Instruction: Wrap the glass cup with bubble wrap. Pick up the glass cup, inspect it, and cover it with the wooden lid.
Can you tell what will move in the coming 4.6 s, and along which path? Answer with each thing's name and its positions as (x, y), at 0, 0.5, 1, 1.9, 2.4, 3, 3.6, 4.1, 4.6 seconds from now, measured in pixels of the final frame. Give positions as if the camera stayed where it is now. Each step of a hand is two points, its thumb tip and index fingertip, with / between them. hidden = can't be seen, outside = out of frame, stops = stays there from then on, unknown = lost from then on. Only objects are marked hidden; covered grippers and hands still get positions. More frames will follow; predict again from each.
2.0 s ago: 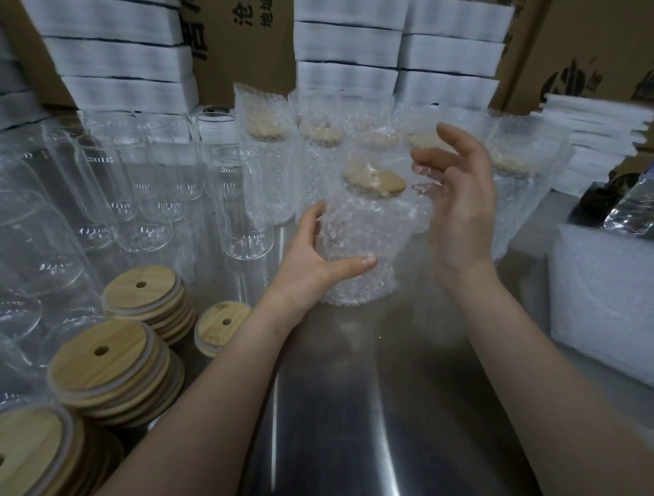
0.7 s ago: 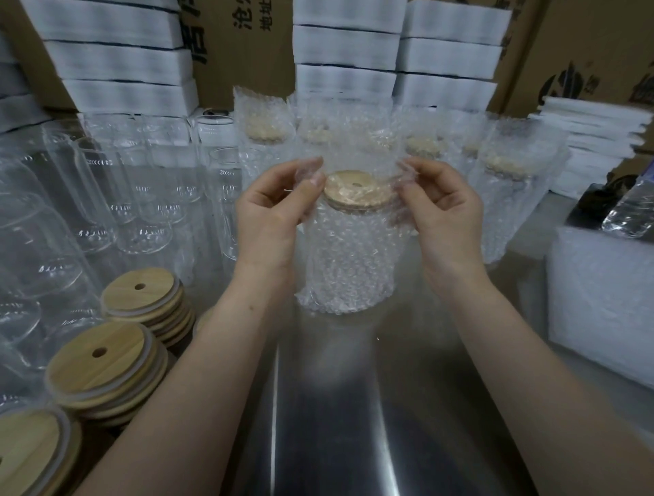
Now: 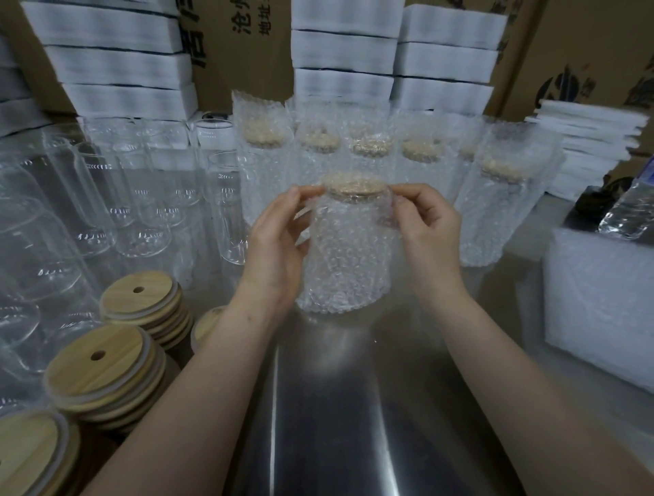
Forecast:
bubble-wrapped glass cup with wooden lid: (347, 243) (352, 242) (405, 226) (426, 210) stops
clear glass cup: (237, 209) (237, 209) (237, 209) (237, 209) (237, 209) (291, 199) (361, 238) (344, 237) (344, 228)
left hand: (310, 190)/(323, 193) (341, 217)/(305, 192) (366, 252)/(351, 216) (355, 273)/(357, 262) (338, 265)/(328, 253) (326, 263)/(340, 258) (316, 213)/(324, 215) (344, 236)/(324, 213) (328, 213)/(316, 196)
right hand: (394, 198)/(382, 197) (330, 206)/(370, 183) (392, 172)/(435, 174) (410, 168)/(465, 178) (241, 199)/(249, 140) (306, 173)/(327, 161) (390, 189)/(384, 185) (377, 202)/(357, 200) (353, 206)/(351, 215)

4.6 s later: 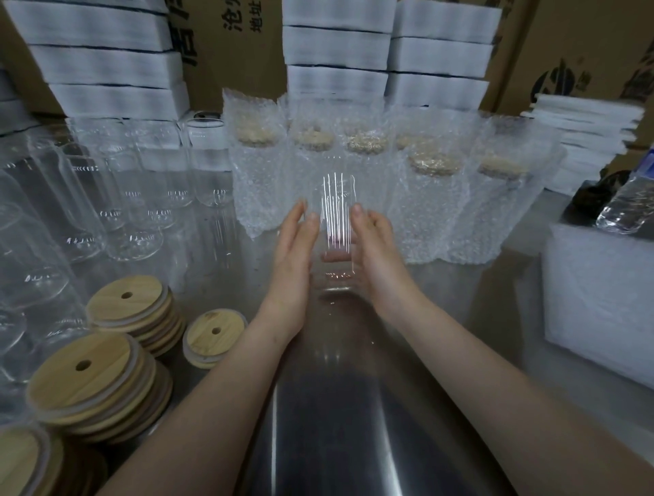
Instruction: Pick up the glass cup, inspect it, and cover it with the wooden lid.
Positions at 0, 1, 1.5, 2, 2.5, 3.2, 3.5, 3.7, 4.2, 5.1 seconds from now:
clear glass cup: (338, 227) (342, 232) (340, 238) (342, 237) (347, 244) (347, 241) (343, 243) (343, 247) (340, 248) (345, 231)
left hand: (322, 212)/(310, 196) (330, 218)/(321, 200) (343, 222)/(320, 211) (317, 212)/(314, 190) (360, 243)/(327, 198) (340, 223)/(325, 197) (361, 231)/(325, 210) (332, 221)/(334, 213) (311, 209)/(348, 216) (346, 237)/(320, 189)
right hand: (348, 204)/(346, 214) (371, 194)/(345, 200) (373, 200)/(338, 200) (371, 198)/(344, 205) (384, 198)/(345, 222) (381, 194)/(352, 196) (375, 198)/(348, 199) (385, 197)/(345, 214) (350, 194)/(328, 217) (336, 208)/(372, 168)

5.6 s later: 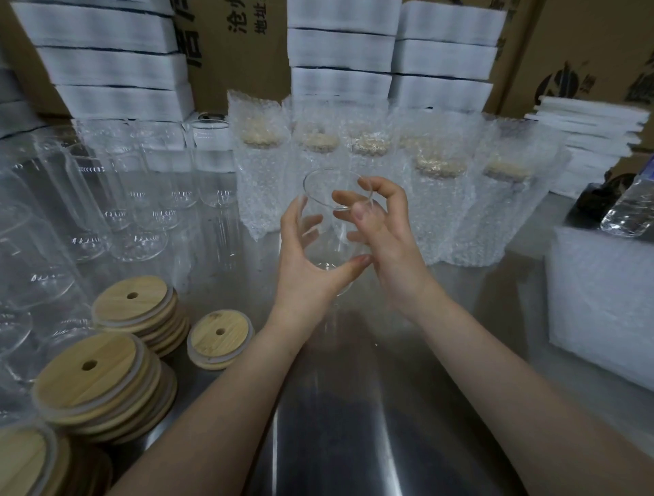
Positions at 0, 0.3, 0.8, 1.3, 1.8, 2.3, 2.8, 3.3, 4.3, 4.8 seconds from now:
clear glass cup: (334, 231) (336, 228) (341, 229) (342, 234) (332, 225) (328, 222) (339, 229) (341, 235) (320, 239) (310, 233)
left hand: (369, 258)/(308, 195) (365, 262)/(311, 198) (358, 263)/(320, 192) (354, 266)/(335, 199) (355, 252)/(305, 194) (358, 252)/(297, 196) (355, 260)/(312, 196) (362, 259)/(330, 197) (292, 202)/(330, 223) (295, 197)/(335, 213)
right hand: (352, 210)/(357, 186) (344, 218)/(360, 188) (330, 225)/(366, 198) (372, 190)/(386, 210) (370, 195)/(349, 180) (341, 230)/(341, 180) (331, 221)/(366, 197) (376, 187)/(384, 206) (302, 272)/(322, 200) (324, 226)/(319, 199)

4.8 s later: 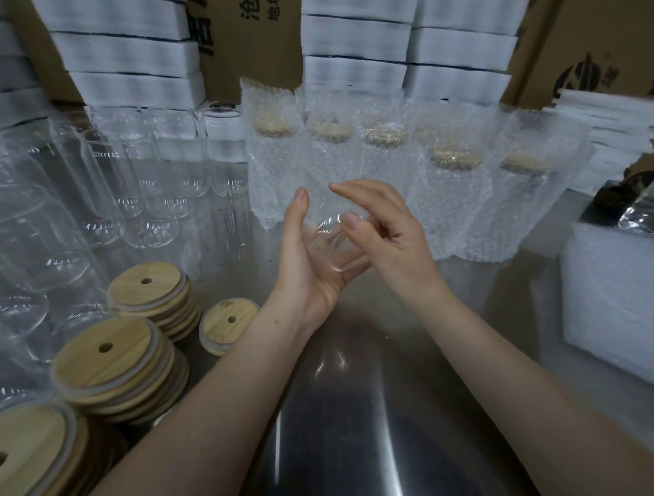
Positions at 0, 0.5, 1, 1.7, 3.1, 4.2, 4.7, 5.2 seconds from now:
clear glass cup: (323, 223) (320, 226) (321, 227) (327, 229) (340, 217) (335, 220) (313, 212) (296, 206)
round wooden lid with hole: (230, 321) (230, 321) (230, 321) (230, 321) (230, 321) hidden (259, 234) (372, 220)
left hand: (309, 186)/(348, 203) (288, 191)/(341, 220) (295, 195)/(334, 225) (301, 197)/(355, 214) (365, 250)/(316, 196) (368, 251)/(300, 198) unknown
right hand: (338, 215)/(334, 188) (338, 246)/(331, 189) (317, 275)/(329, 199) (350, 208)/(337, 202) (325, 275)/(351, 209) unknown

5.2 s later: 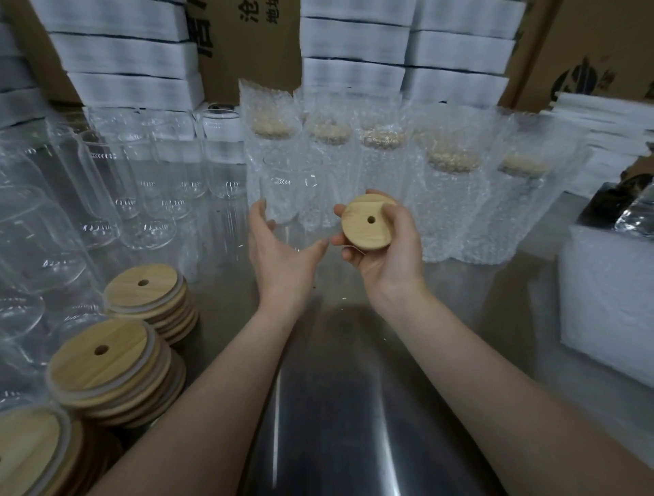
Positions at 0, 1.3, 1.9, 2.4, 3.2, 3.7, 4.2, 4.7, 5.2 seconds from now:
clear glass cup: (294, 208) (301, 206) (302, 207) (302, 207) (302, 207) (302, 208) (302, 207) (314, 213) (334, 220)
round wooden lid with hole: (370, 222) (366, 226) (369, 225) (371, 223) (365, 223) (369, 219) (367, 229) (384, 204) (387, 193)
left hand: (334, 244)/(267, 203) (334, 246)/(273, 203) (334, 246)/(276, 203) (334, 244)/(274, 201) (332, 243)/(274, 201) (330, 244)/(275, 202) (331, 244)/(274, 200) (324, 251)/(285, 188) (305, 257)/(315, 185)
right hand: (382, 207)/(363, 193) (373, 214)/(357, 213) (378, 197)/(365, 197) (359, 207)/(362, 208) (378, 208)/(356, 214) (350, 229)/(369, 198) (373, 207)/(371, 206) (392, 197)/(385, 185) (383, 201)/(384, 162)

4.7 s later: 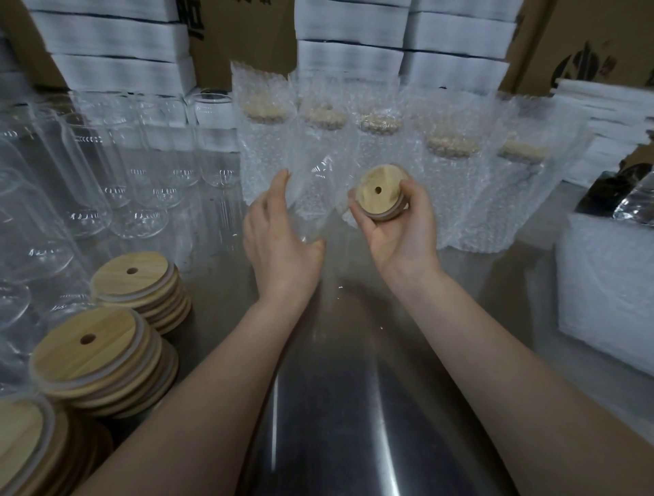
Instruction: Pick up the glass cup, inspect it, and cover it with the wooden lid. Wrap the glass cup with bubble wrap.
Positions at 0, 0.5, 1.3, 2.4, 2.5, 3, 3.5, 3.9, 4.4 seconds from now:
clear glass cup: (310, 199) (330, 207) (324, 206) hidden hidden hidden (280, 202) stops
round wooden lid with hole: (381, 191) (385, 179) (376, 181) hidden hidden hidden (279, 143) stops
bubble wrap pouch: (613, 280) (613, 280) (613, 280) (613, 280) (613, 280) (506, 261) (445, 251) (412, 245) (388, 246)
left hand: (320, 239)/(280, 174) (300, 245)/(310, 171) (294, 248)/(307, 173) unknown
right hand: (390, 183)/(382, 171) (380, 187)/(381, 146) (363, 188)/(368, 147) unknown

